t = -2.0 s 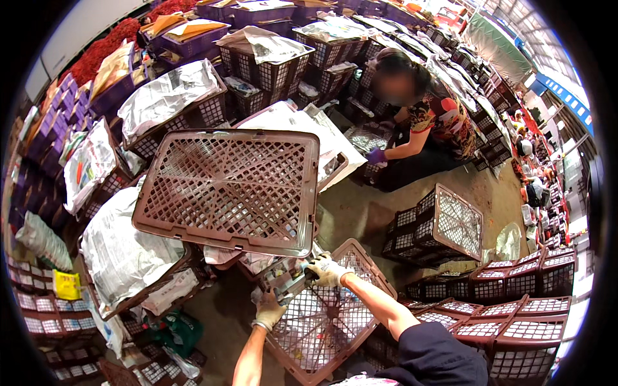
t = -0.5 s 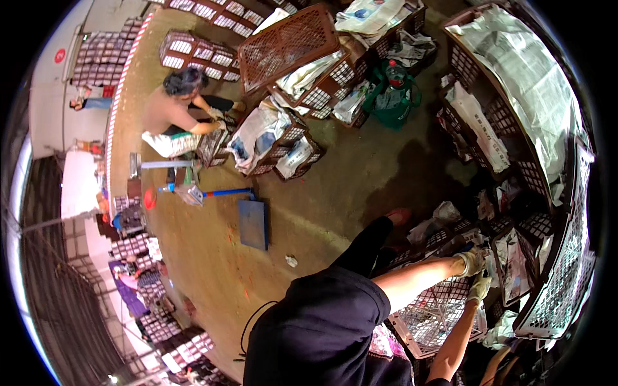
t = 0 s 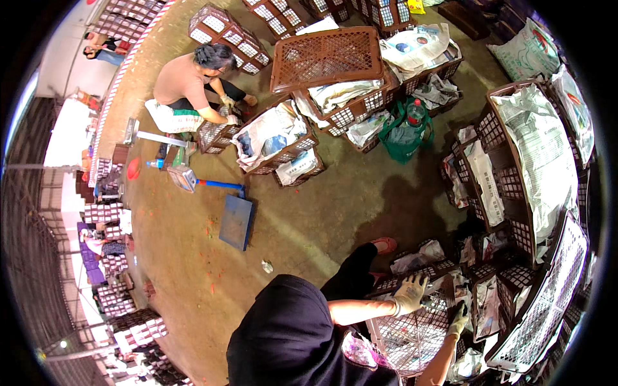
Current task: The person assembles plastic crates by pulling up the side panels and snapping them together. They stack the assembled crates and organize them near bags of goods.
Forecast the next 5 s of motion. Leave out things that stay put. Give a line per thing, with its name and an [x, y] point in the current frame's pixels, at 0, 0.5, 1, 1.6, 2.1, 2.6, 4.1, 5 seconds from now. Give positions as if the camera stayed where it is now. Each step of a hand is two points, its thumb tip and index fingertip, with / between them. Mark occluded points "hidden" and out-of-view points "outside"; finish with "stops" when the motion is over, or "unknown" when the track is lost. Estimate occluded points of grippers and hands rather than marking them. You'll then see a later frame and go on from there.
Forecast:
small brown lidded crate: [410, 328] [410, 332] [404, 323] [402, 322] [336, 229] [346, 228] [347, 220] [353, 224]
left hand: [432, 304]/[428, 276] [419, 294]/[414, 273] [412, 284]/[406, 277] [391, 253]/[395, 252] [321, 163]/[327, 158] [359, 191]/[364, 184] [345, 183]/[341, 185] [339, 210]/[339, 197]
right hand: [463, 307]/[463, 309] [427, 368]/[425, 368] [422, 354]/[421, 355] [420, 380]/[419, 378] [351, 299]/[358, 295] [333, 277]/[330, 279] [351, 186]/[355, 191] [395, 225]/[401, 229]

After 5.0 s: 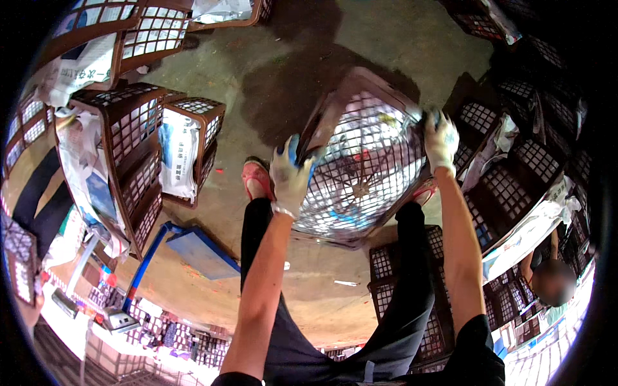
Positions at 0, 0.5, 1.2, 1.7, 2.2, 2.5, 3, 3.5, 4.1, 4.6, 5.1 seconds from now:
small brown lidded crate: [359, 164] [343, 169] [351, 168] [352, 166] [352, 164] [341, 170] [336, 172] [339, 173] [338, 170] [336, 173] [331, 176]
left hand: [313, 161]/[294, 137] [356, 135]/[348, 101] [346, 141]/[345, 105] [346, 135]/[344, 101] [363, 146]/[348, 106] [356, 143]/[347, 107] [360, 140]/[351, 111] [358, 117]/[346, 102] [358, 102]/[345, 100] [291, 160]/[271, 125] [282, 145]/[275, 122]
right hand: [427, 113]/[436, 113] [417, 217]/[420, 209] [437, 210]/[433, 197] [444, 213]/[435, 201] [411, 162]/[429, 136] [398, 138]/[401, 100] [392, 133]/[406, 103] [385, 118]/[385, 96] [364, 98]/[379, 99] [341, 131]/[343, 101] [316, 142]/[313, 107]

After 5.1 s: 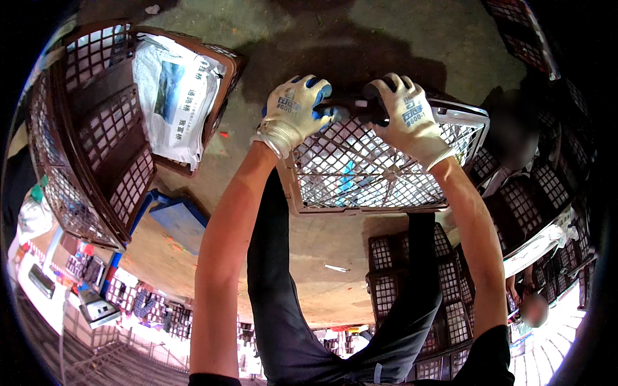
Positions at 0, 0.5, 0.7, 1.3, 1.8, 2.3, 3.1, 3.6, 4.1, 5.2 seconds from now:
small brown lidded crate: [379, 159] [377, 160] [381, 161] [376, 165] [376, 162] [378, 159] [385, 158] [398, 153] [409, 153] [374, 164]
left hand: [322, 113]/[321, 84] [340, 130]/[335, 85] [341, 126]/[339, 88] [333, 137]/[328, 105] [325, 100]/[315, 88] [322, 95]/[310, 92] [423, 125]/[427, 90] [408, 110]/[413, 87] [404, 85]/[392, 82] [283, 170]/[276, 160]
right hand: [370, 118]/[375, 79] [368, 110]/[365, 85] [374, 115]/[367, 93] [370, 128]/[364, 98] [356, 113]/[362, 91] [330, 93]/[349, 100] [453, 208]/[462, 206] [466, 199]/[465, 186] [462, 139]/[478, 128] [454, 114]/[466, 106]

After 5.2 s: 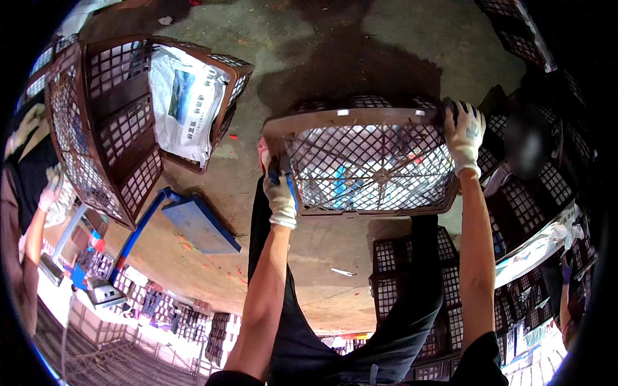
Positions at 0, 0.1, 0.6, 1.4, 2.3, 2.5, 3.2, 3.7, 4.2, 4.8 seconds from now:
small brown lidded crate: [367, 162] [369, 166] [370, 172] [379, 170] [403, 215] [403, 215] [389, 212] [352, 267] [352, 274] [352, 274]
left hand: [283, 169]/[278, 160] [291, 150]/[282, 135] [354, 114]/[346, 94] [342, 88]/[336, 82] [284, 154]/[278, 144] [322, 120]/[310, 88] [335, 95]/[332, 85] [361, 235]/[380, 218] [325, 267]/[335, 251] [488, 243]/[488, 226]
right hand: [447, 112]/[460, 103] [455, 156]/[466, 138] [415, 163]/[439, 142] [362, 84]/[369, 87] [368, 247]/[380, 246] [383, 239]/[387, 243] [367, 231]/[369, 234] [293, 265]/[289, 263] [282, 262]/[282, 259] [457, 302]/[455, 297]

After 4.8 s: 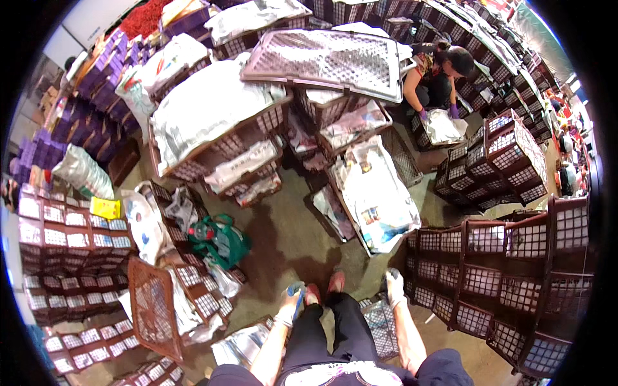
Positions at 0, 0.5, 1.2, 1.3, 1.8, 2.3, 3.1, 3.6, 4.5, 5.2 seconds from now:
brown lattice crate lid: [323, 63] [329, 70] [320, 53] [318, 49] [339, 30] [430, 41] [499, 184] [397, 263] [327, 209] [336, 243]
brown lattice crate lid: hidden hidden [300, 75] [300, 71] [326, 70] [356, 74] [344, 59] [411, 100] stops
left hand: [300, 290]/[302, 285] [309, 189]/[310, 185] [320, 86]/[337, 88] [321, 87]/[337, 90] [337, 101]/[344, 113] [323, 108]/[319, 98] [295, 74]/[307, 86] [364, 198]/[367, 178] [283, 165]/[295, 167] [310, 196]/[303, 184]
right hand: [388, 272]/[386, 272] [398, 117]/[400, 105] [400, 83]/[394, 69] [392, 79]/[390, 64] [406, 39]/[412, 29] [473, 84]/[492, 82] [496, 314]/[507, 315] [439, 322]/[440, 320] [397, 242]/[392, 245] [392, 265]/[387, 269]

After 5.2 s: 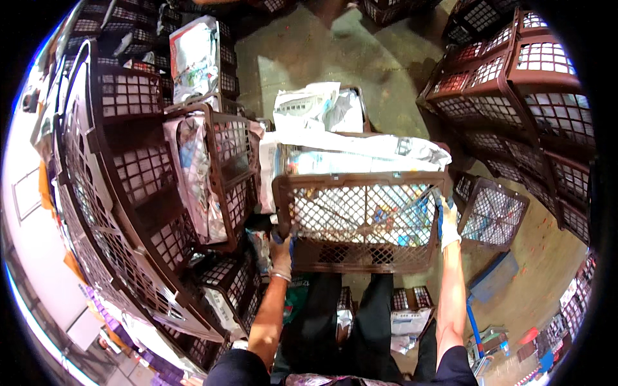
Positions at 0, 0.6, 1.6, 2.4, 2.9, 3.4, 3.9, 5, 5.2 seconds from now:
brown lattice crate lid: [363, 220] [384, 215] [394, 233] [385, 230] [377, 223] [382, 223] [378, 221] [375, 214] [374, 214]
left hand: [288, 236]/[271, 230] [277, 218]/[263, 202] [275, 134]/[270, 124] [261, 133]/[265, 142] [268, 151]/[258, 136] [284, 139]/[281, 127] [282, 139]/[283, 130] [276, 146]/[277, 131] [261, 136]/[264, 132]
right hand: [439, 194]/[438, 194] [477, 231]/[476, 227] [463, 266]/[454, 260] [445, 262]/[438, 257] [448, 265]/[438, 259] [448, 262]/[439, 255] [451, 259]/[441, 254] [452, 256]/[445, 250] [451, 252]/[443, 248]

